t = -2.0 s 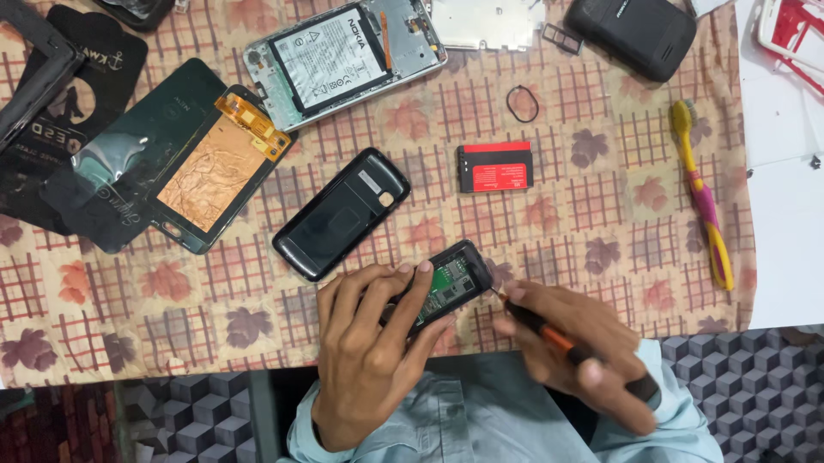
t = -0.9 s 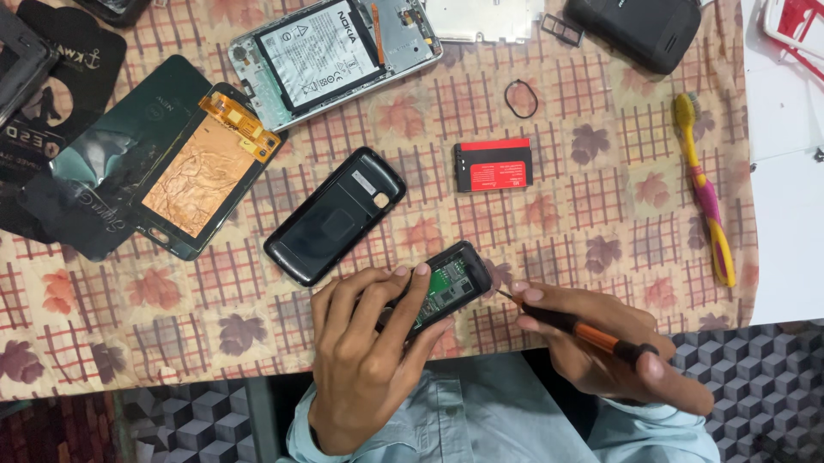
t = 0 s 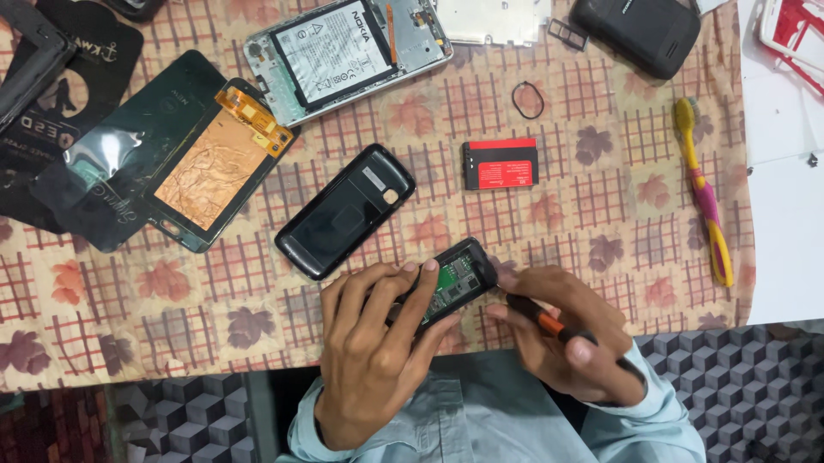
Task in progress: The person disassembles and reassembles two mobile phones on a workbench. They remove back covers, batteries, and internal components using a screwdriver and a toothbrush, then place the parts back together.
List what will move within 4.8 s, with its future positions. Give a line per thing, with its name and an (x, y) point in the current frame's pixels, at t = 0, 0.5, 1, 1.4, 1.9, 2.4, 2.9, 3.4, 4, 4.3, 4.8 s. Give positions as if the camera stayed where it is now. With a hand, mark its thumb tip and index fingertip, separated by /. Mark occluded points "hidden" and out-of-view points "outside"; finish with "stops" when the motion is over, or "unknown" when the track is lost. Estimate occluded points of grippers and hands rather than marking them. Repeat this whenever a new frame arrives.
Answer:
black and orange screwdriver: (543, 319) (539, 320) (721, 265) (626, 209) (608, 213) stops
red and black battery: (501, 165) (501, 165) (501, 165) (501, 165) (501, 165) (510, 163) (524, 161) (532, 234) (569, 218) (581, 214) (580, 209)
glossy black phone back cover: (345, 211) (345, 211) (345, 211) (345, 211) (345, 211) (345, 211) (345, 211) (345, 211) (337, 215) (257, 206) outside
black keypad phone: (440, 286) (442, 284) (447, 293) (438, 303) stops
left hand: (448, 322)/(430, 264) (450, 322)/(431, 266) (457, 334)/(436, 266) outside outside (454, 451)/(473, 433) (417, 358)/(391, 307) (401, 351)/(386, 303) (303, 287)/(288, 234) (233, 289)/(208, 269) (104, 356)/outside
right hand: (496, 308)/(523, 301) (505, 300)/(556, 307) (638, 264)/(789, 255) (618, 223)/(652, 220) (585, 216)/(618, 200) (547, 181)/(536, 126) (534, 188)/(526, 132) (575, 229)/(567, 212) (596, 227)/(598, 196) (601, 222)/(609, 194) (603, 217)/(610, 188)

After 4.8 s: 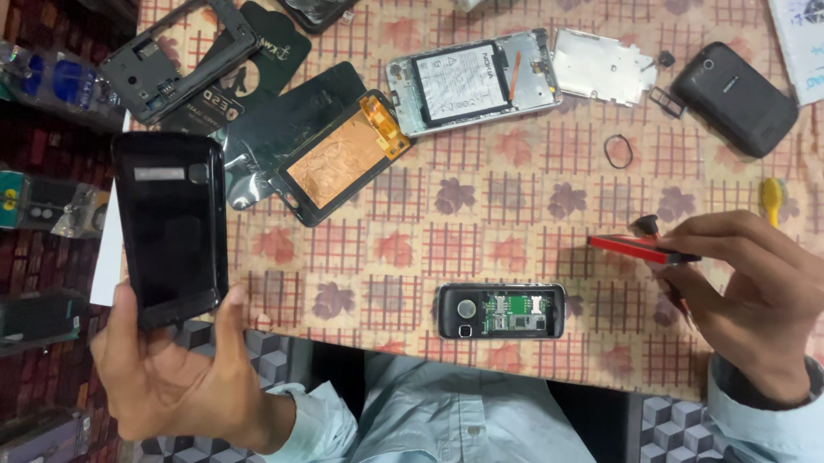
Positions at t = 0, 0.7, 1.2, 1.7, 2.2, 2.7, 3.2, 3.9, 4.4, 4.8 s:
red and black battery: (642, 250) (669, 246) (643, 266) (620, 277) (561, 313) (571, 274) (590, 260) (590, 278) (576, 312) (522, 318)
glossy black phone back cover: (171, 225) (238, 217) (355, 237) (430, 228) (429, 219) stops
left hand: (243, 285)/(147, 278) (270, 282)/(190, 261) (355, 299)/(310, 252) (391, 280)/(388, 214) (458, 365)/(462, 292) (461, 354)/(469, 287) (444, 336)/(469, 287) (448, 337)/(467, 286) stops
right hand: (661, 264)/(670, 237) (676, 256)/(699, 240) (659, 277)/(672, 257) (653, 283)/(651, 259) (595, 327)/(596, 310) (599, 254)/(599, 240) (610, 239)/(588, 212) (601, 253)/(584, 224) (574, 307)/(568, 288) (491, 355)/(489, 305)

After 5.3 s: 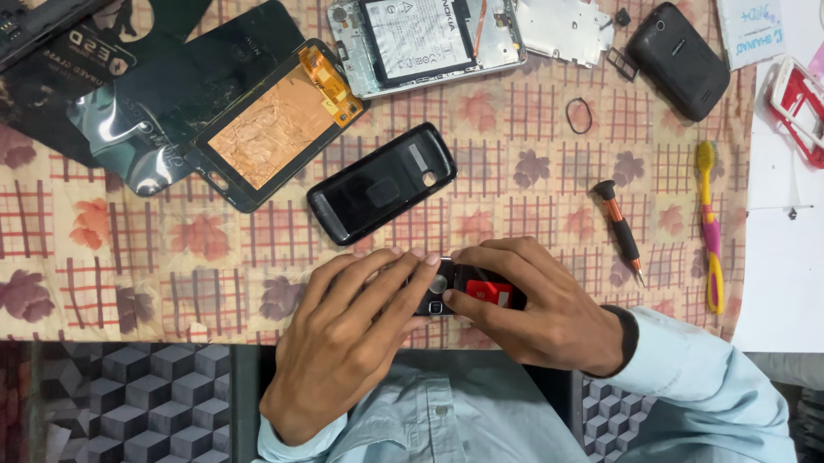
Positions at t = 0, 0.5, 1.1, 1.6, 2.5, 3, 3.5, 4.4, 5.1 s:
red and black battery: (487, 289) (489, 293) (487, 293) (493, 289) (494, 296) (492, 295) (492, 295) (506, 296) (480, 285)
left hand: (411, 316)/(427, 262) (418, 321)/(425, 268) (422, 321)/(428, 267) (420, 319)/(431, 265) (427, 322)/(426, 256) (423, 324)/(426, 264) (414, 320)/(427, 267) (401, 308)/(433, 259) (396, 298)/(425, 261)
right hand: (474, 318)/(452, 296) (474, 312)/(454, 297) (473, 320)/(453, 293) (471, 320)/(463, 291) (481, 320)/(467, 298) (465, 331)/(465, 293) (474, 314)/(472, 295) (484, 320)/(489, 287) (480, 307)/(460, 273)

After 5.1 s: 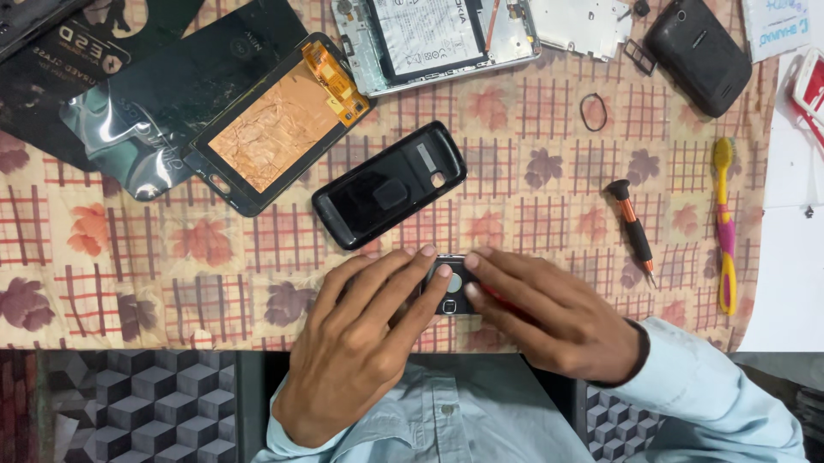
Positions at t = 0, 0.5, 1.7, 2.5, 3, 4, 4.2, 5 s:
red and black battery: (496, 292) (502, 286) (532, 272) hidden hidden hidden hidden hidden
black keypad phone: (476, 286) (487, 282) (528, 276) (553, 322) (558, 365) (591, 395) (586, 407) (557, 406)
left hand: (408, 307)/(438, 269) (421, 309)/(444, 265) (480, 296)/(514, 259) (534, 389)/(544, 326) (533, 407)/(499, 336) (574, 437)/(555, 387) (578, 461)/(569, 415) (568, 447)/(572, 430)
right hand: (495, 313)/(475, 280) (542, 297)/(542, 275) (543, 290)/(562, 258) (612, 262)/(558, 263) (581, 343)/(618, 339) (602, 402)/(644, 400) (596, 402)/(634, 402) (557, 374)/(586, 359)

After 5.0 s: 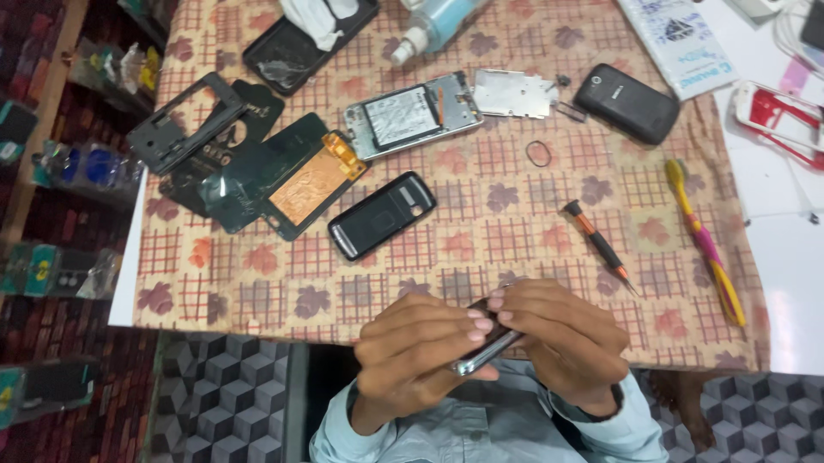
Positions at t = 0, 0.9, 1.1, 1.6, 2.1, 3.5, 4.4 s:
red and black battery: hidden hidden hidden hidden hidden (480, 293) (473, 273)
black keypad phone: (485, 337) (483, 314) (495, 322) (520, 326) (538, 325) (490, 286) (480, 275)
left hand: (498, 371)/(478, 332) (487, 343)/(494, 324) (514, 366)/(501, 319) (505, 347)/(496, 312) (502, 336)/(492, 296) (448, 292)/(442, 267) (415, 275)/(402, 232)
right hand: (496, 327)/(506, 304) (489, 346)/(501, 316) (510, 324)/(516, 313) (552, 329)/(554, 319) (596, 321)/(586, 306) (524, 290)/(536, 260) (506, 304)/(513, 253)

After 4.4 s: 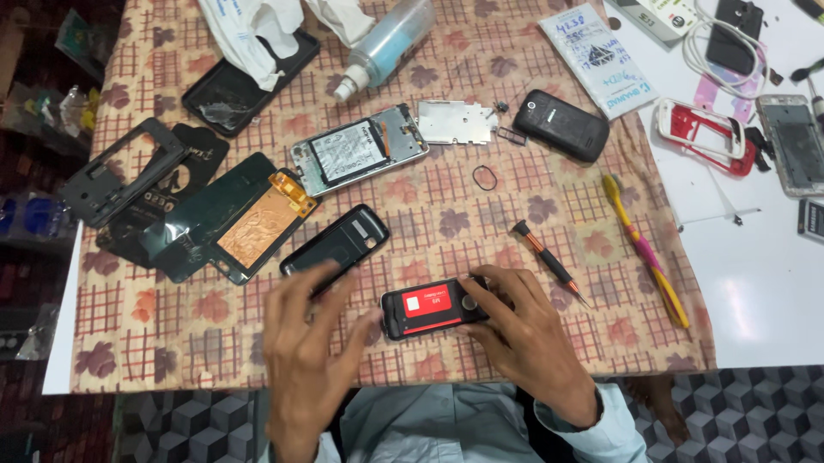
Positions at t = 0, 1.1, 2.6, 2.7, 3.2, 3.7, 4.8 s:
glossy black phone back cover: (335, 250) (446, 331) (436, 310) (437, 309) (435, 306) (440, 314) (451, 333)
black keypad phone: (435, 307) (437, 301) (439, 316) (440, 316) (438, 314) (442, 322) (452, 341)
left hand: (371, 316)/(353, 275) (403, 322)/(412, 310) (404, 355)/(392, 302) (406, 357)/(392, 306) (406, 354)/(394, 305) (406, 352)/(397, 312) (404, 359)/(403, 315)
right hand: (464, 334)/(464, 283) (472, 374)/(488, 307) (495, 334)/(462, 284) (495, 333)/(463, 282) (488, 333)/(462, 285) (492, 330)/(468, 290) (501, 337)/(485, 308)

